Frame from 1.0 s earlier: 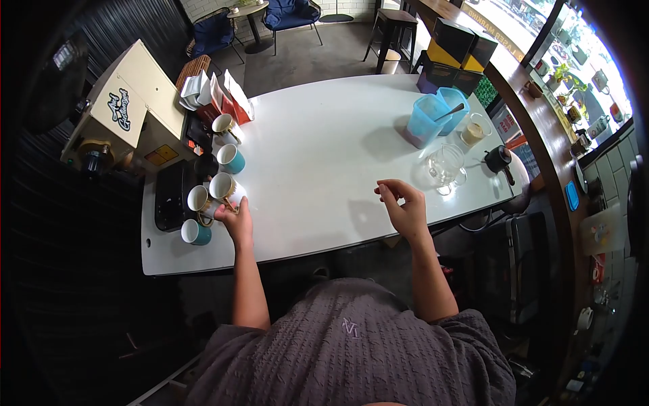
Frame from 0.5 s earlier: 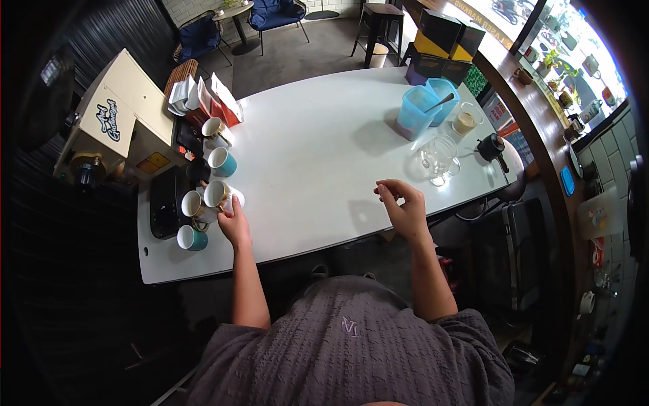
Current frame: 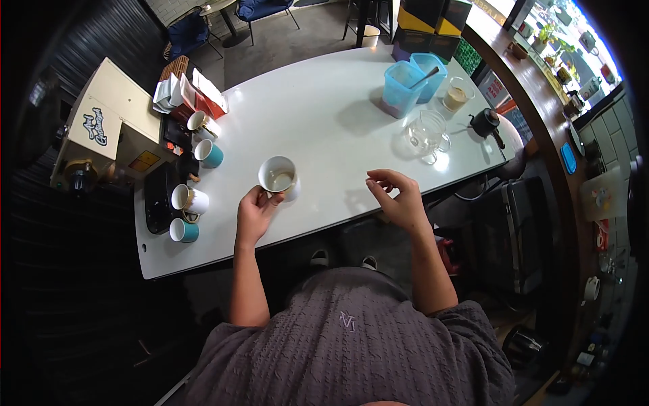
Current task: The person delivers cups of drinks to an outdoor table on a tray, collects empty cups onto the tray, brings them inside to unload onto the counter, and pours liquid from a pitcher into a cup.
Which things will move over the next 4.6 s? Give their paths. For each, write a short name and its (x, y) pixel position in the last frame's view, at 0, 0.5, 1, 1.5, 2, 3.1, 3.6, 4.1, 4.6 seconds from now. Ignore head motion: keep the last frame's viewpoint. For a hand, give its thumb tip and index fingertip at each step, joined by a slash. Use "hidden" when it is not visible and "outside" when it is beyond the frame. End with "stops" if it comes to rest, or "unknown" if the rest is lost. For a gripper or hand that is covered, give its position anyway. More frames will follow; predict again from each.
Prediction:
white cup with gold handle: (279, 178) (380, 200) (403, 239) (426, 353) (439, 403) (489, 400) outside outside outside
left hand: (280, 190)/(272, 195) (368, 218)/(360, 209) (380, 227)/(380, 232) (422, 338)/(416, 337) (441, 397)/(433, 394) (496, 391)/(492, 388) outside outside outside
right hand: (372, 181)/(371, 171) (388, 227)/(399, 185) (393, 263)/(428, 239) (404, 364)/(433, 367) outside outside outside outside outside

